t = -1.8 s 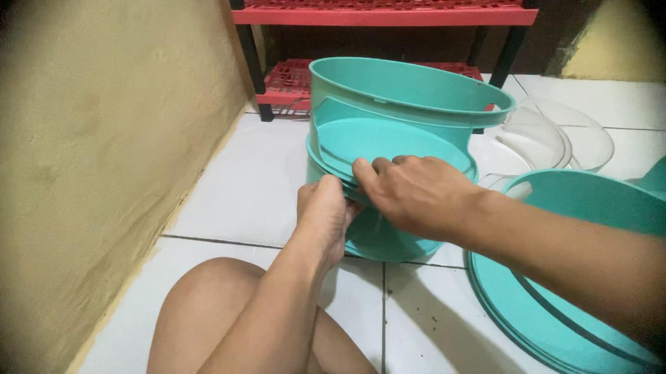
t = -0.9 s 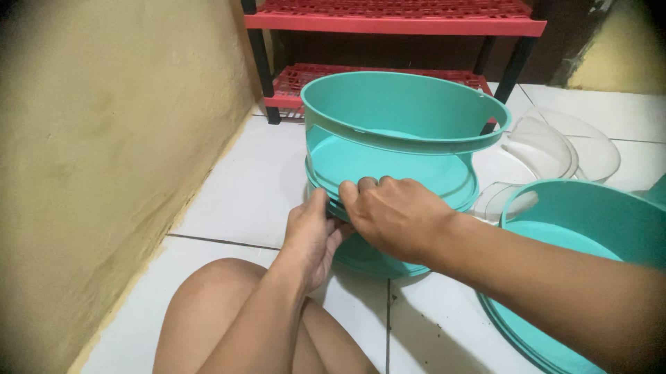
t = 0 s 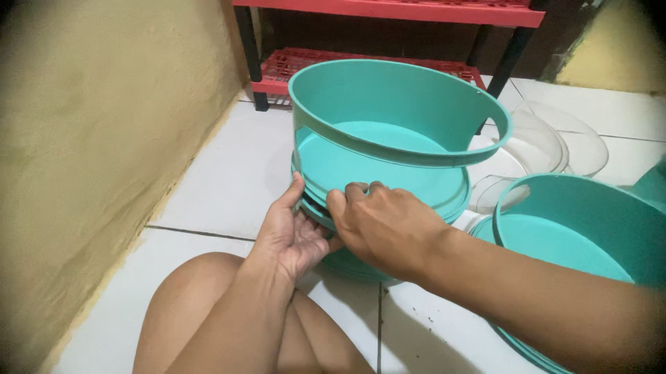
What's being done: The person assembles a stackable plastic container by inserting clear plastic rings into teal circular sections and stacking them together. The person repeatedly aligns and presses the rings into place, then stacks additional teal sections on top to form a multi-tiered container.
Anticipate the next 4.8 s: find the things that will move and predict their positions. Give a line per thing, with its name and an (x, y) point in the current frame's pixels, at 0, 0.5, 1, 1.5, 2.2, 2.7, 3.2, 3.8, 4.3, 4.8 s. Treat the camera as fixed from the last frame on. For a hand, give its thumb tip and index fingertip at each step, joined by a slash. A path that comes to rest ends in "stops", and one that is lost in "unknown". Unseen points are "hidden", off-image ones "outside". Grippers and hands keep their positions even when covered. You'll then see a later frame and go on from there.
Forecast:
teal circular container section: (390, 143) (387, 143) (383, 149) (383, 140) (376, 135) (332, 122) (413, 72) outside outside outside
teal circular container section: (578, 255) (578, 255) (578, 255) (578, 255) (578, 255) (578, 255) (578, 255) (578, 255) (627, 337) (617, 320)
left hand: (298, 174)/(330, 186) (292, 177)/(327, 185) (320, 193)/(325, 209) (293, 176)/(298, 176) (297, 164)/(289, 162) (260, 145)/(259, 142) (304, 69)/(320, 76) (503, 163)/(467, 160) (538, 218)/(471, 186) (535, 218)/(469, 177)
right hand: (349, 234)/(358, 212) (353, 228)/(353, 212) (358, 241)/(340, 207) (439, 207)/(422, 209) (424, 210)/(408, 211) (414, 210)/(398, 217) (515, 150)/(478, 165) outside outside outside

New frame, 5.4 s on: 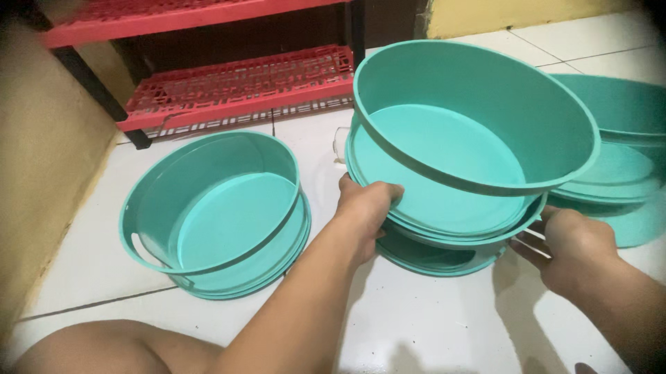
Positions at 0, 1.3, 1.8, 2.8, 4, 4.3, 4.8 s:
teal circular container section: (463, 140) (448, 148) stops
teal circular container section: (215, 213) (210, 219) (198, 217) (181, 210) (190, 217) (190, 219) (178, 202)
teal circular container section: (450, 246) (364, 260) stops
clear curved plastic panel: (193, 182) (193, 182) (190, 177) (287, 97) (311, 185) (319, 192) (301, 184)
left hand: (400, 189)/(363, 176) (169, 251)/(160, 249) (139, 214)/(134, 210) (262, 191)/(277, 193) (213, 268)/(223, 254) (194, 275)/(198, 266) (192, 207)/(183, 189)
right hand: (549, 220)/(535, 216) (266, 233)/(284, 221) (263, 235)/(284, 210) (327, 151)/(379, 81) (319, 233)/(357, 190) (330, 233)/(352, 208) (319, 216)/(340, 174)

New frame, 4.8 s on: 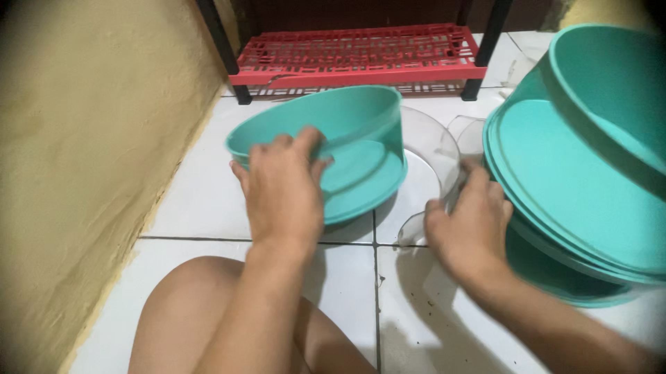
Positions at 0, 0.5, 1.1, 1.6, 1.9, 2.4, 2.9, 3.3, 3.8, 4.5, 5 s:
teal circular container section: (323, 154) (337, 133) (322, 128) (341, 115) (328, 121) (313, 152) (310, 169) (324, 190) stops
clear curved plastic panel: (435, 161) (444, 161) (444, 161) (444, 161) (444, 161) (444, 161) (444, 161) (444, 161) (444, 161) (460, 167) (437, 135)
left hand: (325, 162)/(320, 142) (229, 80)/(220, 74) (252, 81)/(239, 92) (307, 60)/(285, 43) (324, 89)/(307, 65) (321, 171)/(327, 166) (304, 205)/(324, 203) (318, 221)/(321, 187) (343, 222)/(347, 184) (347, 211)/(352, 193) (355, 224)/(349, 198)
right hand: (434, 199)/(469, 159) (407, 181)/(404, 156) (400, 144)/(370, 126) (370, 108)/(372, 127) (366, 189)/(372, 198) (445, 242)/(427, 235) (461, 247)/(448, 258) (462, 236)/(443, 239) (421, 195)/(429, 215) (469, 203)/(440, 223) (465, 190)/(437, 212)

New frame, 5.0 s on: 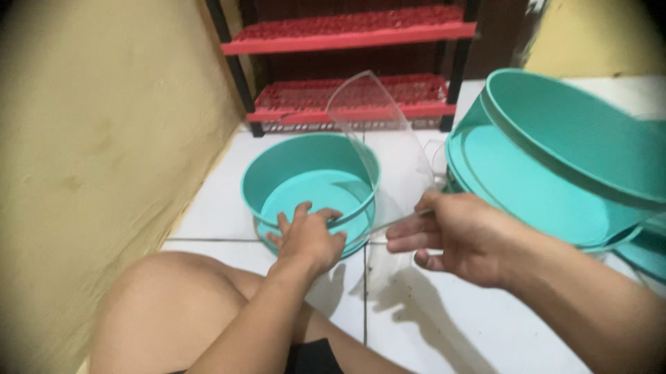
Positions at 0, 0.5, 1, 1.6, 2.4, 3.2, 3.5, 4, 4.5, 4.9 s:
clear curved plastic panel: (387, 156) (352, 106) (276, 114) (294, 89) (293, 115) (336, 148) (340, 157) (300, 114) (287, 103) (299, 181)
left hand: (341, 237)/(337, 217) (318, 141)/(349, 168) (287, 92)/(279, 112) (324, 138)/(214, 50) (237, 145)/(237, 145) (267, 125)/(249, 106) (247, 182)/(231, 172) (259, 47)/(283, 93) (269, 79)/(284, 115) (253, 193)/(245, 200)
right hand: (421, 202)/(402, 221) (412, 170)/(398, 187) (385, 175)/(378, 200) (383, 25)/(374, 32) (334, 143)/(322, 121) (361, 145)/(372, 151) (366, 135)/(373, 147) (333, 127)/(338, 113) (332, 87)/(324, 95) (328, 147)/(335, 152)

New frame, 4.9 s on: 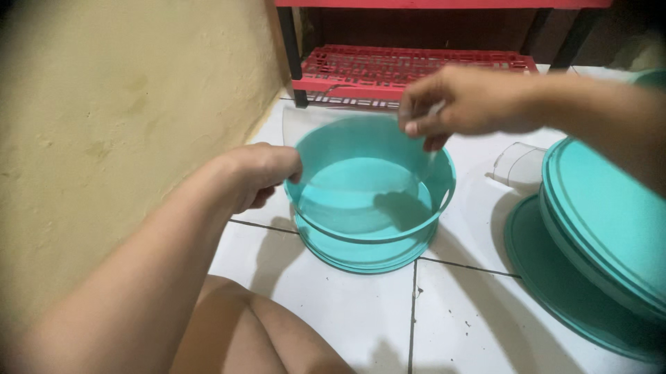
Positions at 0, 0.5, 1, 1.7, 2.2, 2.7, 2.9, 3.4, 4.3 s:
clear curved plastic panel: (359, 166) (368, 223) (382, 240) (393, 250) (394, 254) (394, 248) (394, 248) (360, 251) (362, 247)
left hand: (302, 172)/(290, 177) (335, 205)/(350, 194) (379, 244)/(380, 220) (453, 225)/(420, 208) (443, 227)/(427, 221) (378, 191)/(361, 176) (289, 186)/(280, 202) (297, 194)/(302, 202) (302, 183)/(310, 205)
right hand: (401, 129)/(406, 135) (405, 206)/(403, 201) (414, 227)/(410, 226) (412, 304)/(406, 295) (411, 308)/(402, 303) (448, 244)/(446, 225) (409, 243)/(403, 215) (388, 249)/(383, 235) (374, 237)/(374, 242)

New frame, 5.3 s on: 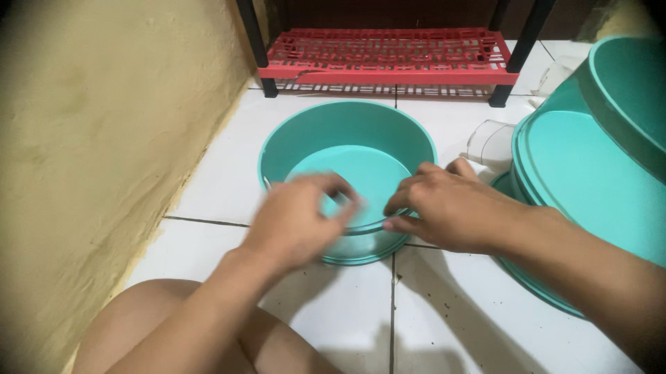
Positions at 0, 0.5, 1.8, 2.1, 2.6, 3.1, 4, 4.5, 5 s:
clear curved plastic panel: (354, 242) (367, 244) (381, 241) (387, 240) (353, 244) (346, 245) (350, 248) (349, 249) (351, 242)
left hand: (351, 210)/(342, 201) (360, 237)/(368, 227) (396, 231)/(392, 218) (392, 226)/(397, 208) (341, 184)/(329, 163) (277, 176)/(270, 192) (271, 170)/(267, 188) (268, 179)/(269, 179) (275, 186)/(275, 187)
right hand: (389, 232)/(390, 216) (399, 231)/(387, 222) (473, 227)/(457, 198) (469, 229)/(450, 205) (415, 229)/(416, 192) (381, 236)/(385, 225) (414, 203)/(424, 193) (428, 195)/(431, 196) (439, 171)/(436, 168)

